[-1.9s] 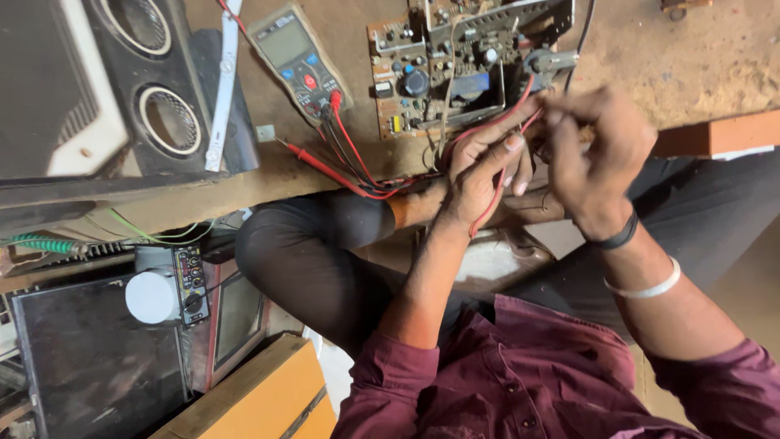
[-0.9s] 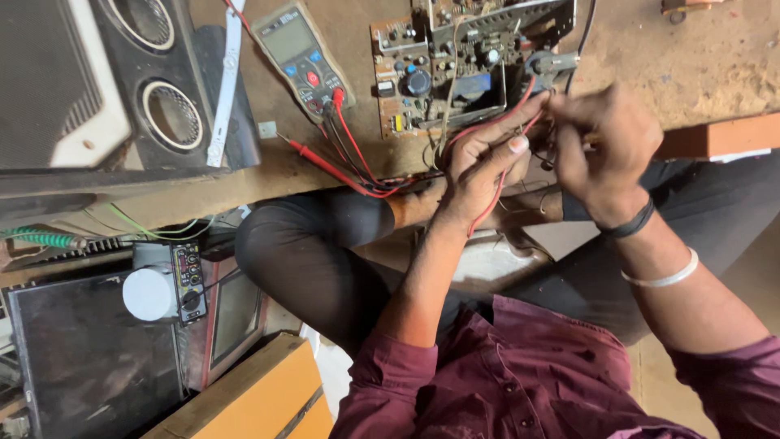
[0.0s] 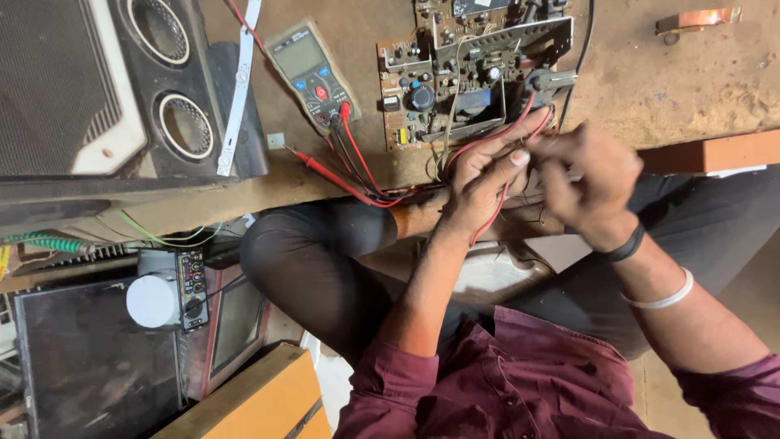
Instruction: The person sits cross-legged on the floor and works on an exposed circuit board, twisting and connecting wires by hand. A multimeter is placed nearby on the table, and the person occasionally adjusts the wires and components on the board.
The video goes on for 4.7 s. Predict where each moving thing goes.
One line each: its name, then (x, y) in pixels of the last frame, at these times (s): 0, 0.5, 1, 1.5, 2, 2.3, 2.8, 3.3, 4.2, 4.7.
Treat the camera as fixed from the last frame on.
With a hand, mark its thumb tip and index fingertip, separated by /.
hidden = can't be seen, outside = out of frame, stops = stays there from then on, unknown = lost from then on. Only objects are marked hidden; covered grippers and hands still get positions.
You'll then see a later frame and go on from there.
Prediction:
circuit board: (473, 71) (473, 71) (412, 72) (391, 112) (384, 128) (392, 132) stops
thin red wire: (501, 201) (545, 178) (490, 176) (508, 172) (463, 160) (471, 172) hidden hidden hidden hidden
left hand: (524, 151)/(538, 115) (528, 127)/(566, 103) (478, 148)/(490, 124) (481, 162)/(488, 129) (473, 167)/(474, 146) (479, 165)/(475, 148) (483, 164)/(482, 159) (486, 163)/(485, 164) (486, 165)/(481, 152) (486, 165)/(481, 153)
right hand: (560, 136)/(548, 131) (608, 106)/(612, 102) (615, 103)/(625, 100) (606, 106)/(615, 104) (572, 122)/(582, 114) (487, 171)/(476, 165) (483, 177)/(460, 169) (484, 166)/(461, 162) (488, 153)/(471, 154) (488, 153)/(480, 153)

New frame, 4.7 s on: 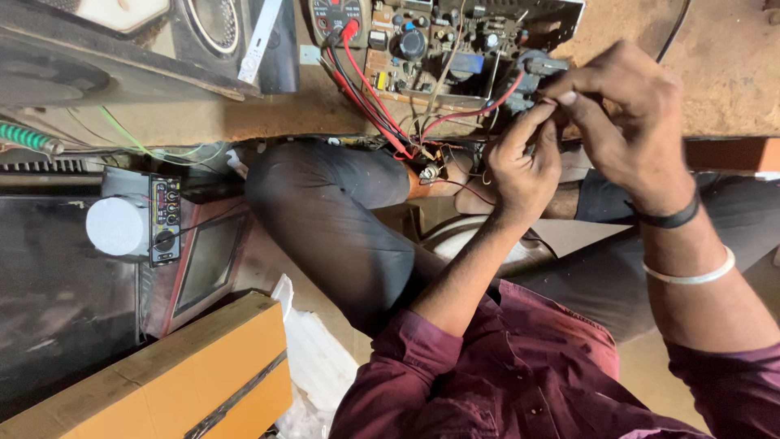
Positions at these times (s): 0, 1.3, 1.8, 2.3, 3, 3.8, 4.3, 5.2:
thin red wire: hidden hidden hidden (544, 89) (545, 88) (546, 88) (554, 102) (556, 117)
small red blade: hidden hidden hidden hidden hidden hidden (620, 62) (666, 118)
left hand: (551, 116)/(549, 100) (551, 125)/(545, 105) (554, 119)/(548, 101) (555, 125)/(544, 98) (557, 129)/(548, 103) (563, 123)/(551, 99) (571, 116)/(566, 86) (575, 125)/(577, 135)
right hand: (570, 93)/(564, 91) (571, 101)/(557, 98) (573, 107)/(556, 104) (570, 110)/(553, 106) (561, 99)/(552, 100) (566, 90)/(563, 93) (629, 64)/(634, 61) (666, 120)/(678, 116)

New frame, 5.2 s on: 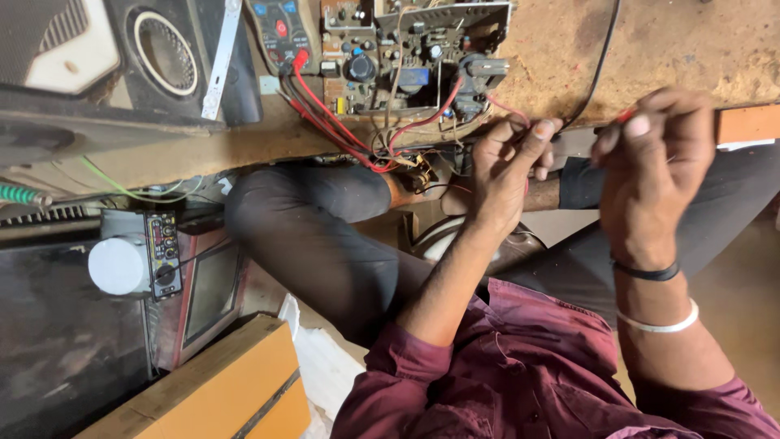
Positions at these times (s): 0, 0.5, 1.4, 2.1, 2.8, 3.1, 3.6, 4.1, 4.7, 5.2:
circuit board: (417, 56) (417, 56) (408, 85) (409, 108) (416, 104) (421, 104) (422, 112) (434, 107) (430, 106) (419, 97)
thin red wire: (524, 122) (521, 111) (451, 200) (393, 199) (399, 202) (407, 199) (416, 201) (434, 206) (438, 216) (440, 217)
small red blade: (625, 116) hidden hidden hidden hidden (453, 187) hidden hidden hidden (513, 217)
left hand: (543, 128)/(548, 137) (553, 131)/(570, 110) (460, 163)/(486, 171) (446, 210)/(440, 200) (452, 222)/(445, 190) (451, 218)/(447, 185) (454, 221)/(451, 183) (463, 217)/(462, 188) (464, 224)/(465, 189) (430, 210)/(431, 186)
right hand: (624, 118)/(636, 113) (574, 122)/(581, 118) (539, 162)/(556, 163) (448, 205)/(444, 187) (445, 215)/(445, 192) (458, 211)/(454, 194) (461, 212)/(455, 195) (468, 205)/(467, 188) (467, 217)/(475, 204) (502, 233)/(481, 225)

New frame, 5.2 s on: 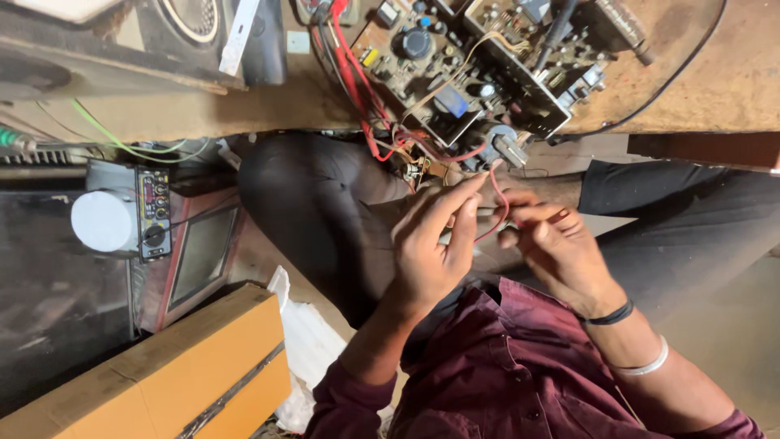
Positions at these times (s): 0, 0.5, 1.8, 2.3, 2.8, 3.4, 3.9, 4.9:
circuit board: (485, 71) (510, 49) (563, 1) (550, 8) (541, 3) (521, 25) (520, 24) (509, 32)
thin red wire: (503, 207) (602, 160) outside outside outside (720, 44) (705, 47) (692, 57)
small red blade: (558, 216) (683, 174) hidden hidden hidden (734, 24) (712, 42) hidden
left hand: (476, 198)/(483, 172) (532, 161)/(530, 142) (664, 88)/(707, 57) (655, 97)/(653, 91) (665, 73)/(668, 65) (674, 70)/(677, 59) (674, 68)/(678, 54) (645, 88)/(685, 18)
right hand: (544, 231)/(521, 220) (674, 187)/(640, 189) outside unknown

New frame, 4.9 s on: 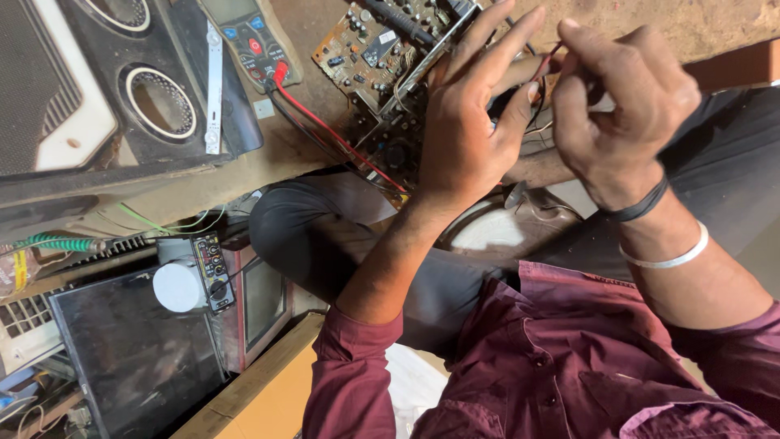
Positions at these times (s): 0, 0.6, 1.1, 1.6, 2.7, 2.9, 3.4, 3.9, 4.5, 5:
circuit board: (392, 80) (391, 80) (393, 80) (381, 83) (366, 99) (363, 101) (361, 101) (364, 98) (379, 83) (377, 87)
thin red wire: (548, 59) (545, 62) (538, 62) (540, 51) (520, 88) stops
left hand: (534, 86)/(532, 23) (533, 86)/(510, 6) (531, 86)/(505, 0) (491, 98)/outside (454, 83)/outside (438, 85)/outside (421, 87)/outside (428, 87)/outside (511, 91)/(506, 93) (495, 90)/(501, 82)
right hand: (591, 63)/(574, 25) (575, 68)/(558, 45) (575, 78)/(555, 50) (549, 94)/(533, 70) (542, 88)/(533, 73) (505, 118)/(505, 99) (490, 129)/(479, 114) (501, 127)/(494, 113) (526, 88)/(528, 72) (505, 94)/(517, 76)

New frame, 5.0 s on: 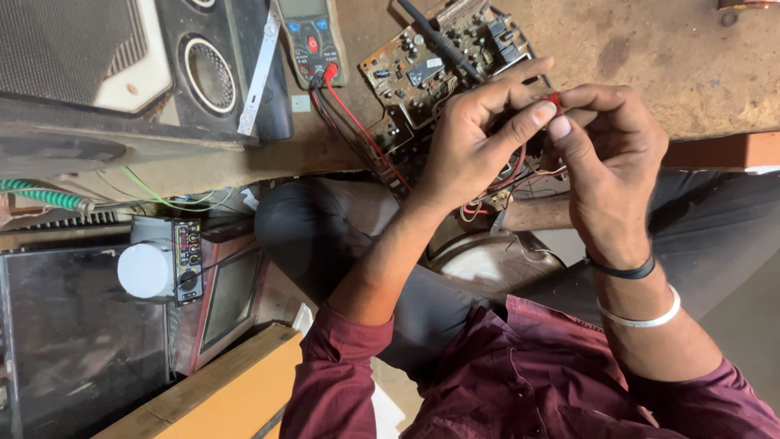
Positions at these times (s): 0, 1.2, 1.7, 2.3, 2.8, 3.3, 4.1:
circuit board: (436, 90) (438, 94) (435, 90) (432, 97) (429, 94) (441, 81) (462, 63)
left hand: (544, 113)/(546, 110) (544, 108)/(554, 104) (526, 87)/(552, 72) (518, 86)/(545, 68) (508, 85)/(543, 70) (550, 68)/(588, 46) (525, 138)/(504, 131)
right hand: (551, 120)/(563, 107) (578, 112)/(590, 101) (536, 149)/(542, 116) (535, 140)/(531, 138) (536, 150)/(533, 142) (536, 146)/(545, 124) (542, 110)/(552, 98)

